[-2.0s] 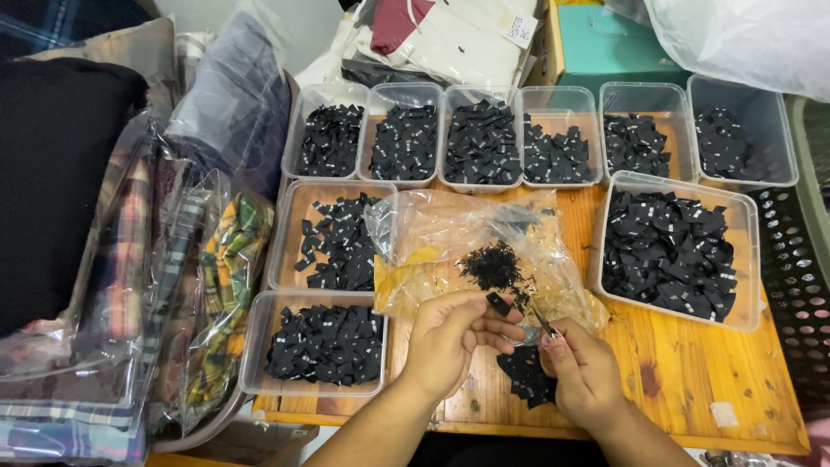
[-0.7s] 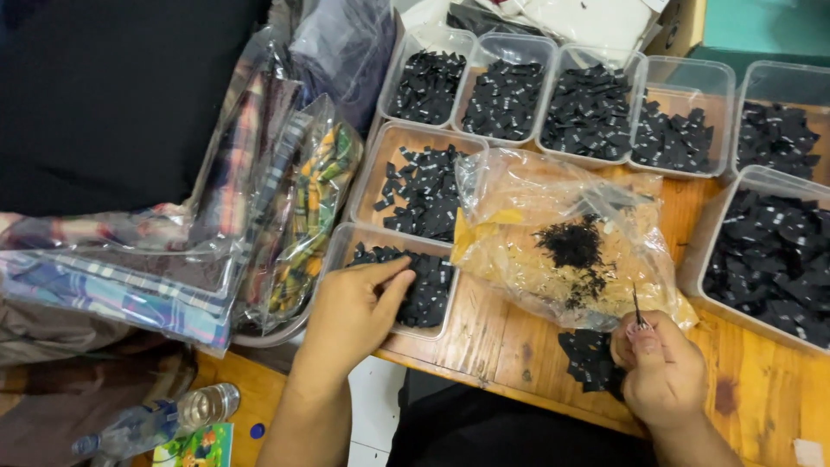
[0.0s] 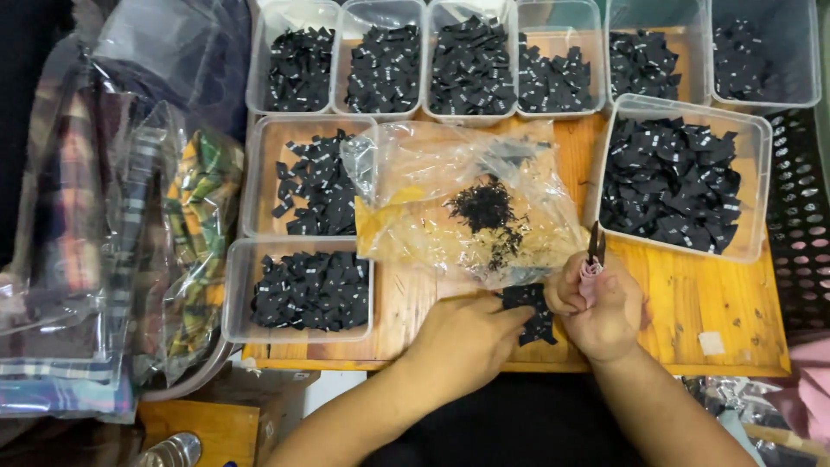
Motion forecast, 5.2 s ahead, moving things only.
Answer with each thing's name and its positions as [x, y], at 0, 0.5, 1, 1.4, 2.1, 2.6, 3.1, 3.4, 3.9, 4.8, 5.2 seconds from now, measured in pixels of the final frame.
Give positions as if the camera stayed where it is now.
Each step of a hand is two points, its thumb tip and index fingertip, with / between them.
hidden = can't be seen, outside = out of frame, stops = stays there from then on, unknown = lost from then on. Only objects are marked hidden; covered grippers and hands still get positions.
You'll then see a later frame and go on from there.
thread snips with pink wrapped handle: [593, 266] [593, 268] [578, 272] [556, 279] [548, 279] [547, 278] [533, 278] [527, 280] stops
small black fabric label: hidden hidden [509, 257] [499, 257] [487, 255] [497, 250] [489, 246] [493, 250] stops
left hand: [519, 331]/[531, 310] [531, 326]/[520, 334] [501, 265]/[498, 261] [487, 258]/[495, 250] [501, 264]/[490, 250] [494, 260]/[493, 247] [488, 256]/[486, 241] [492, 261]/[490, 245] stops
right hand: [604, 277]/[569, 285] [609, 279]/[567, 286] [592, 278]/[554, 286] [563, 283]/[536, 294] [554, 284]/[534, 298] [552, 285]/[531, 296] [537, 284]/[522, 295] [532, 288]/[521, 290] stops

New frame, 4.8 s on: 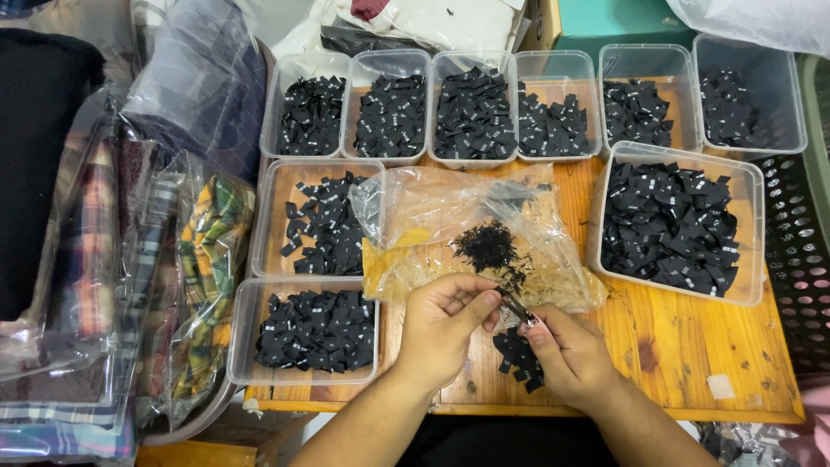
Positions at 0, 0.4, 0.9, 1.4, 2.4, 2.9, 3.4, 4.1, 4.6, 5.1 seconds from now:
right hand: [534, 328]/[523, 328] [533, 328]/[521, 328] [534, 327]/[523, 327] [534, 325]/[524, 331] [531, 328]/[524, 333] [530, 327]/[527, 336] [532, 326]/[535, 342] [533, 324]/[522, 331] [532, 324]/[534, 342] [532, 325]/[538, 347]

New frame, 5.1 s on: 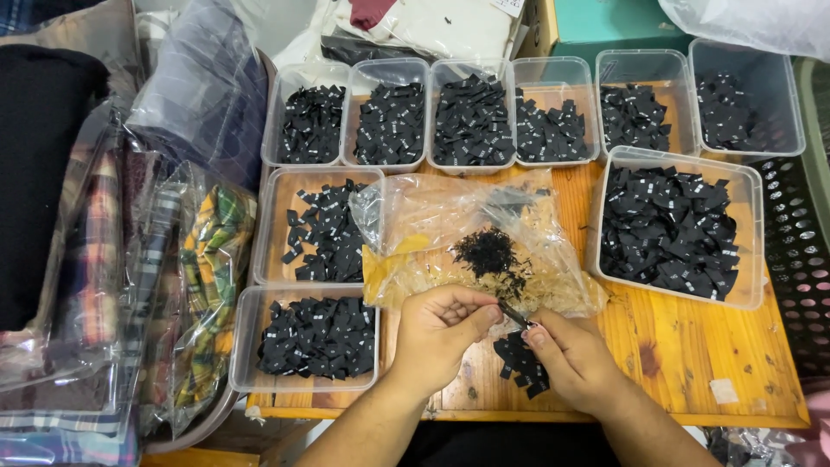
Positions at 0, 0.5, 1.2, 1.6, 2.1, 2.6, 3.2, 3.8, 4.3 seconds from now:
thread snips with pink wrapped handle: [529, 326] [530, 324] [530, 325] [529, 325] [538, 320] [543, 322] stops
left hand: [500, 314]/[497, 303] [501, 315]/[498, 304] [502, 318]/[500, 306] [502, 318]/[497, 307] [502, 316]/[499, 304] [485, 306]/[491, 300] [483, 306]/[497, 292] [489, 301]/[491, 277] [491, 304]/[482, 299]
right hand: [531, 330]/[537, 351] [529, 329]/[541, 352] [532, 330]/[534, 348] [531, 331]/[535, 347] [542, 323]/[534, 341] [547, 324]/[535, 341] [549, 334]/[536, 346] stops

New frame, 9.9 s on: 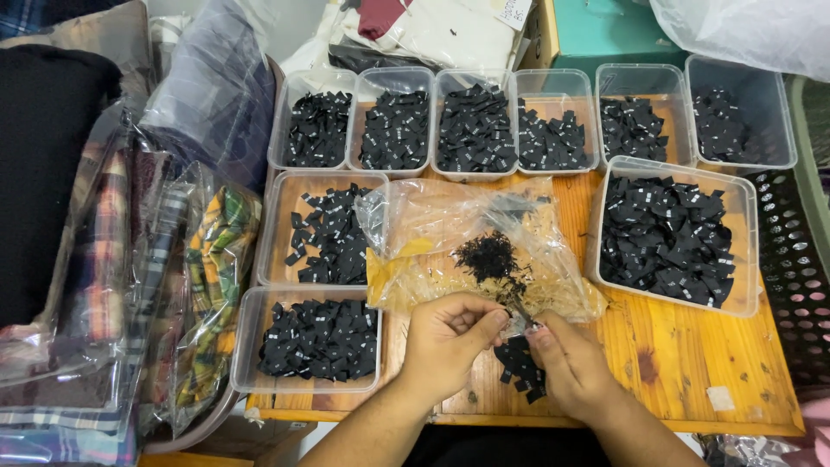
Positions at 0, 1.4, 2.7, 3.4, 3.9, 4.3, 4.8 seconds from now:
thread snips with pink wrapped handle: [533, 326] [527, 329] [528, 331] [550, 325] [554, 331] [553, 336] [560, 338]
small black fabric label: [507, 311] [505, 307] [505, 308] [503, 308] [490, 320] [306, 386] hidden
left hand: [506, 319]/[507, 315] [505, 313]/[506, 307] [508, 318]/[508, 316] [496, 313]/[505, 305] [486, 332]/[490, 311] [345, 353]/[344, 346] [385, 378]/[398, 375]
right hand: [539, 333]/[529, 351] [531, 338]/[528, 344] [532, 340]/[526, 342] [557, 333]/[540, 341] [562, 331]/[548, 349] [557, 344]/[541, 354] [567, 349]/[541, 339]

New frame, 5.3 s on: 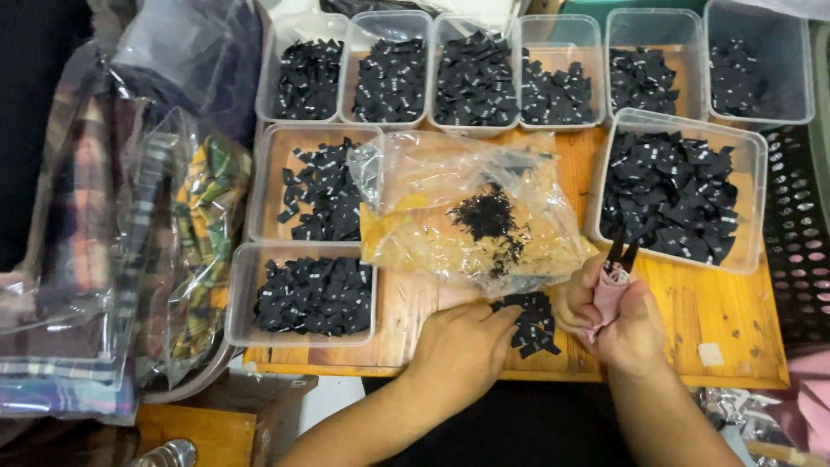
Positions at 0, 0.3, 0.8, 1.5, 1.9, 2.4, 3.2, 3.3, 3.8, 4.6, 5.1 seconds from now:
thread snips with pink wrapped handle: [613, 276] [606, 279] [607, 279] [568, 284] [537, 291] stops
left hand: [512, 327]/[517, 307] [506, 332]/[532, 293] [517, 324]/[517, 331] [517, 287]/[517, 274] [512, 274]/[515, 266] [511, 273]/[513, 270] stops
right hand: [642, 287]/[585, 293] [628, 287]/[580, 298] [628, 289]/[578, 297] [579, 291]/[542, 296] [538, 297]/[535, 304] [536, 299]/[529, 299] [533, 299]/[529, 300] [532, 298]/[531, 302] [535, 290]/[532, 303] [533, 298]/[526, 296] [533, 296]/[534, 303]

